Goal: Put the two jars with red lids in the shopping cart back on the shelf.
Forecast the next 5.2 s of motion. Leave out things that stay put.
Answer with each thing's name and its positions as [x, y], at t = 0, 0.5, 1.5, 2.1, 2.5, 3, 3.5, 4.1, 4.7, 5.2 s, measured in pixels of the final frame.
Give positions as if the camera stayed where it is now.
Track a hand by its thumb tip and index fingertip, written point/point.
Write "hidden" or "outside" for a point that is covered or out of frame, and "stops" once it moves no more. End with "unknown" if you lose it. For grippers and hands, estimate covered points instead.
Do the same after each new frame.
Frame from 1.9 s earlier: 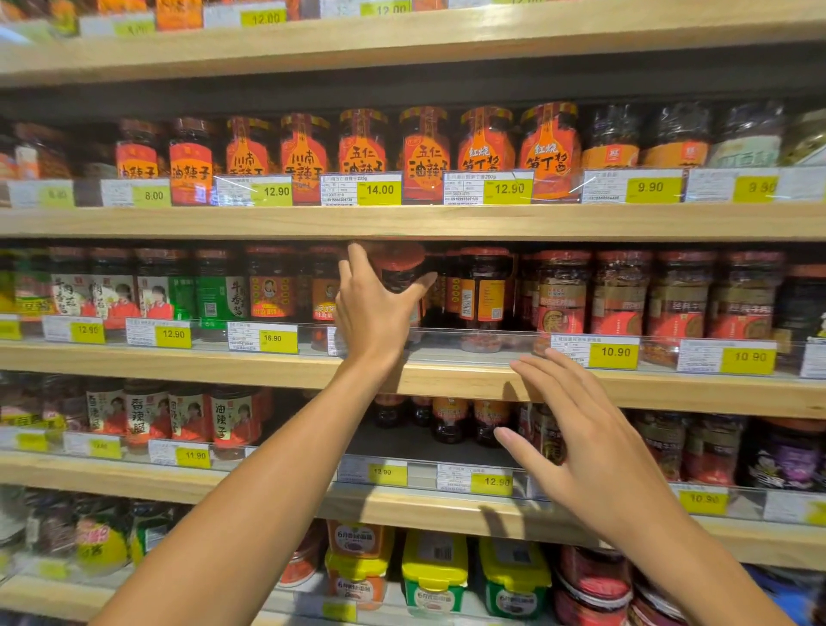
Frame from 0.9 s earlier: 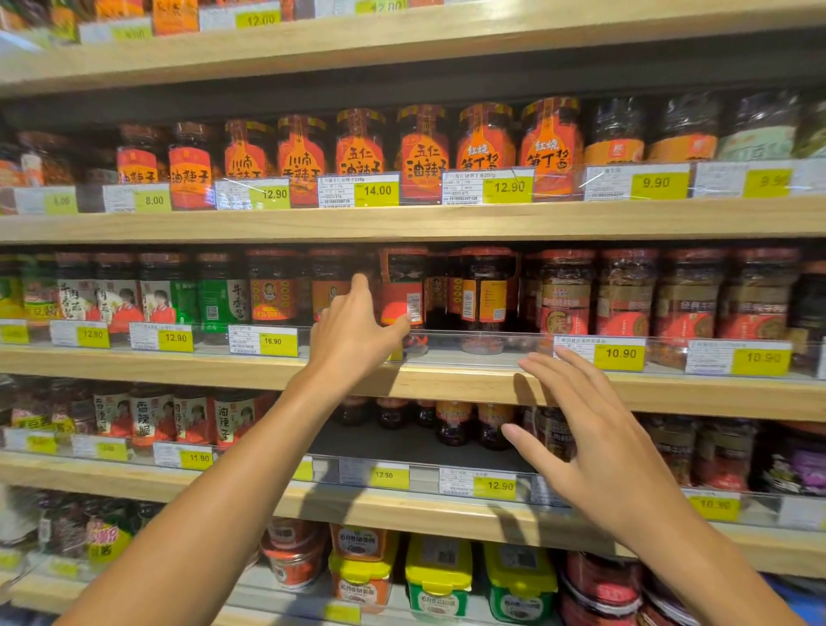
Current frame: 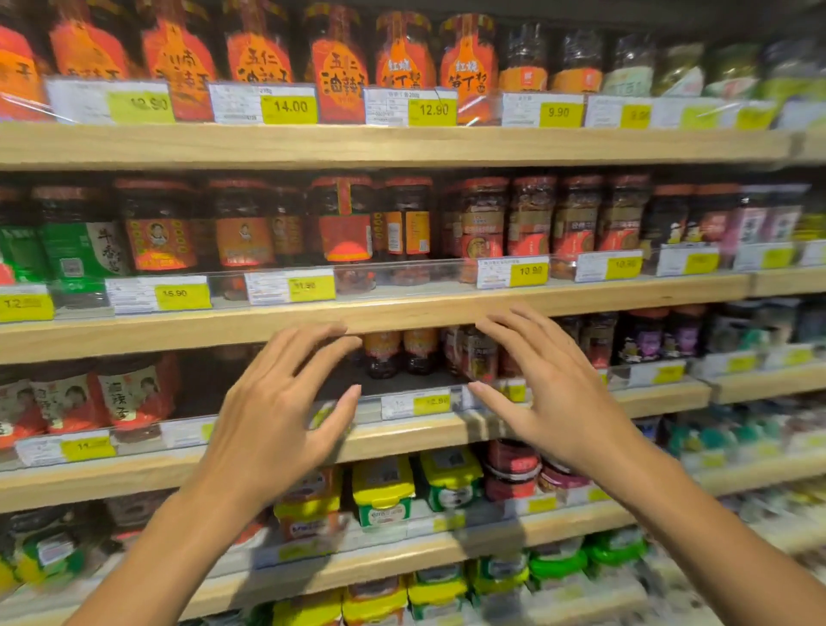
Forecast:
left hand: [354, 389]/[354, 342] [619, 572]/[605, 502] outside outside outside outside outside outside outside outside
right hand: [476, 383]/[481, 323] [747, 618]/[741, 521] outside outside outside outside outside outside outside outside

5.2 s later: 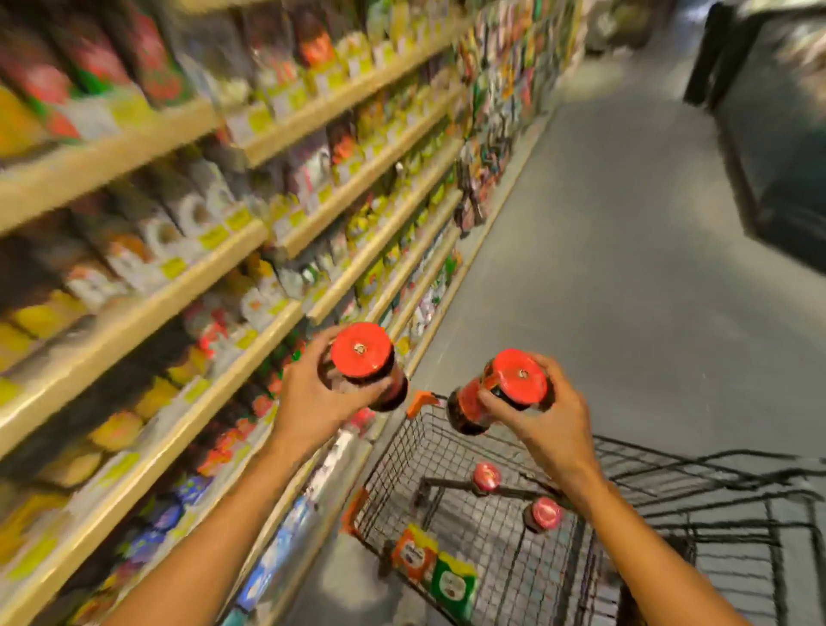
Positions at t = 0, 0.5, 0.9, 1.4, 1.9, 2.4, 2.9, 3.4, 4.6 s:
red-lidded dark sauce jar: [368, 367] [54, 523] hidden hidden hidden hidden hidden hidden hidden
red-lidded dark sauce jar: [497, 391] [304, 432] outside hidden hidden hidden hidden hidden hidden
left hand: [396, 390]/[363, 338] [107, 526]/outside unknown
right hand: [481, 403]/[509, 362] [296, 454]/[317, 366] outside unknown

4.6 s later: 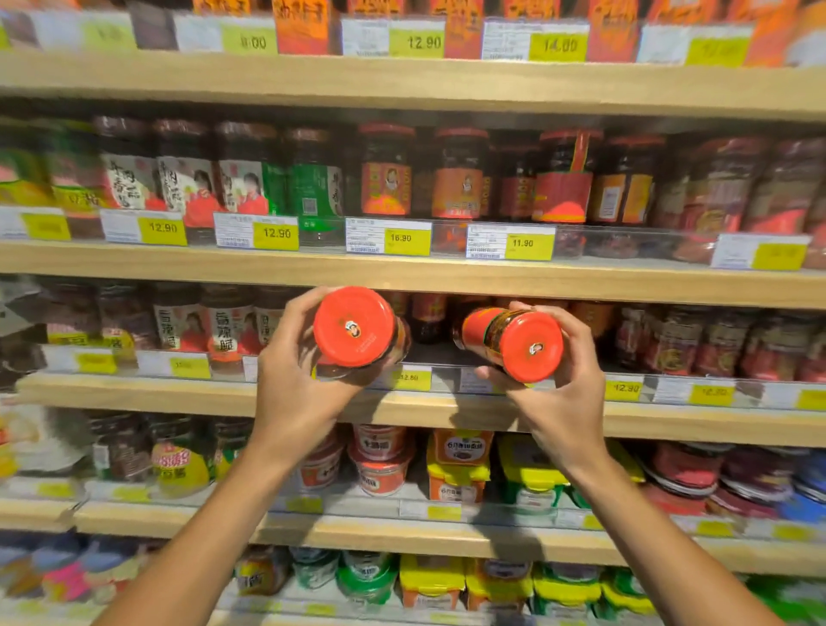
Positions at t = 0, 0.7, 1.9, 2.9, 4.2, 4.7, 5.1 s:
red-lidded dark sauce jar: [361, 332] [366, 330] [395, 328] [395, 328] hidden hidden hidden
red-lidded dark sauce jar: [508, 339] [469, 327] [464, 328] [460, 332] hidden hidden hidden
left hand: [392, 369]/[345, 295] [392, 359]/[350, 291] [417, 310]/[373, 337] [419, 384]/[421, 335] unknown
right hand: [482, 372]/[535, 308] [450, 314]/[489, 353] [449, 348]/[471, 334] [513, 380]/[536, 329] unknown

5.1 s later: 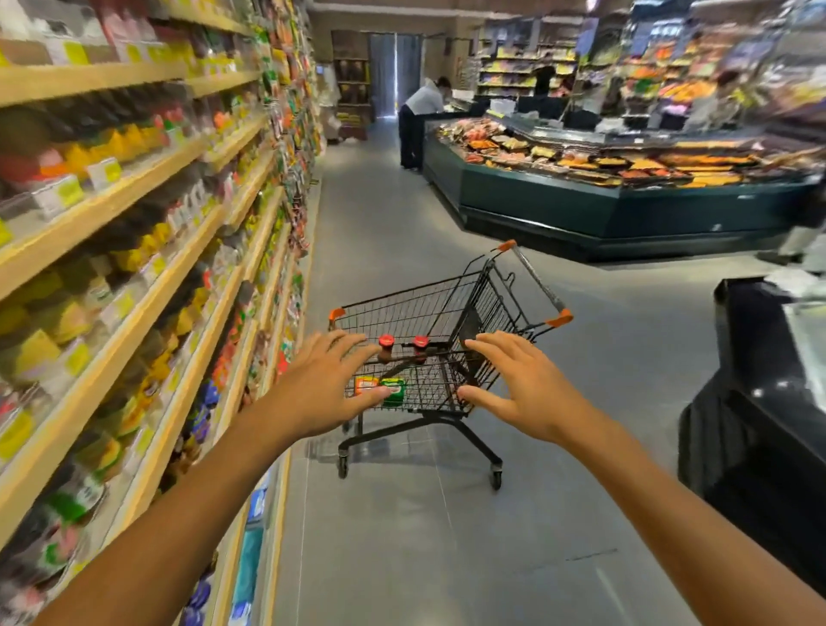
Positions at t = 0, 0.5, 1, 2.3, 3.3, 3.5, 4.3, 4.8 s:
red-lidded jar with orange label: [386, 347] [386, 347] [386, 347] [386, 347] [385, 348] [386, 345] [349, 230] [291, 202]
red-lidded jar with orange label: [419, 347] [419, 347] [419, 347] [419, 347] [416, 339] [416, 335] [386, 225] [333, 193]
left hand: [388, 386]/[381, 342] [420, 295]/[411, 276] [398, 267]/[391, 267] [391, 337]/[386, 324] [393, 351]/[385, 340] [394, 349]/[387, 338] [363, 233]/[347, 224] [314, 208]/[285, 191]
right hand: [462, 385]/[469, 337] [467, 291]/[470, 269] [431, 273]/[435, 259] [414, 350]/[422, 336] [410, 341]/[418, 331] [410, 337]/[417, 328] [382, 226]/[383, 217] [335, 201]/[326, 179]

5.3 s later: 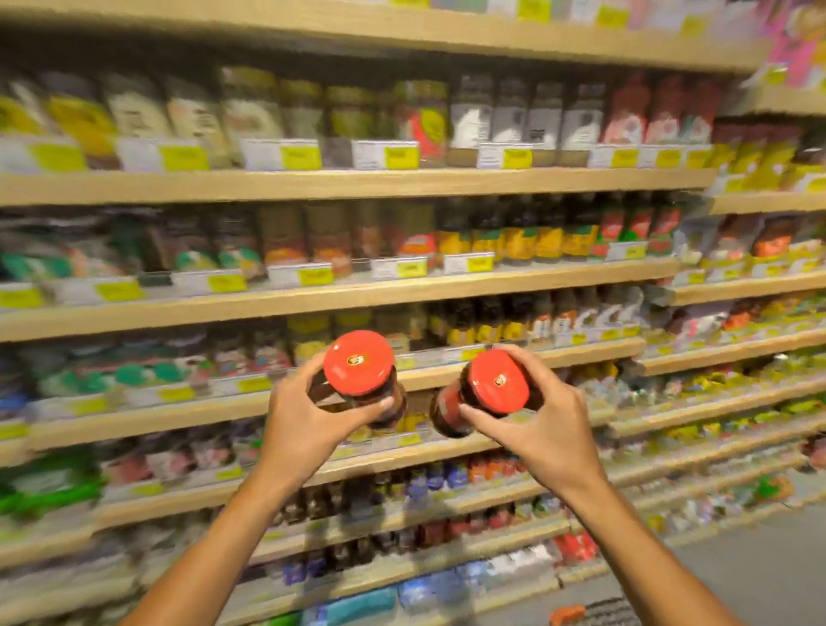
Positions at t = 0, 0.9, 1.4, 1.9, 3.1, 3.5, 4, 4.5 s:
red-lidded jar with orange label: [366, 377] outside hidden hidden outside outside outside outside
red-lidded jar with orange label: [480, 391] outside outside outside outside outside outside outside
left hand: [392, 413]/[364, 358] outside unknown
right hand: [460, 415]/[489, 353] outside outside outside outside outside outside outside

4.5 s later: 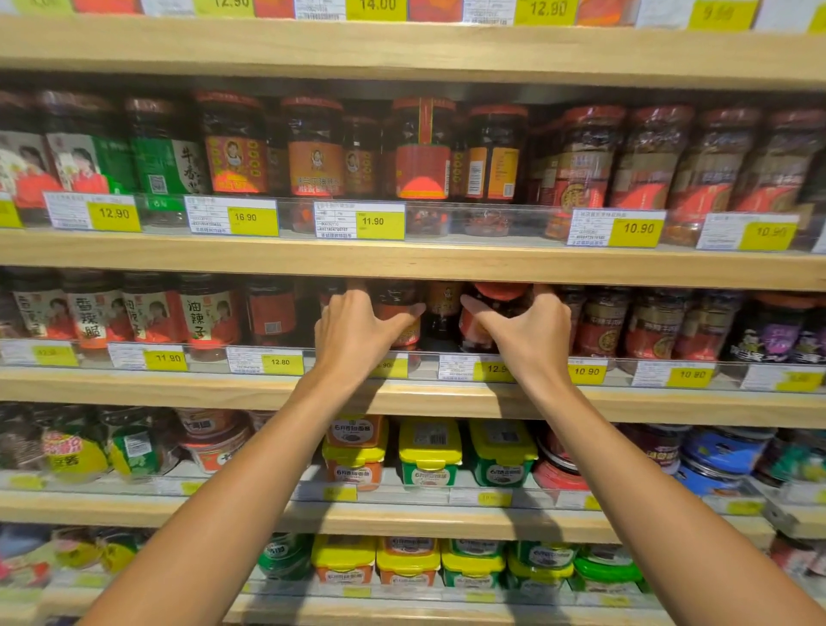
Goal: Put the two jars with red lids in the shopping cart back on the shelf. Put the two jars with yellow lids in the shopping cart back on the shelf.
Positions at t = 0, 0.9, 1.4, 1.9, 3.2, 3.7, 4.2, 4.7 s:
left hand: [424, 302]/[373, 330] [386, 338]/[362, 315] [485, 458]/[490, 404] outside unknown
right hand: [465, 298]/[500, 325] [459, 324]/[503, 331] [541, 446]/[560, 386] outside unknown

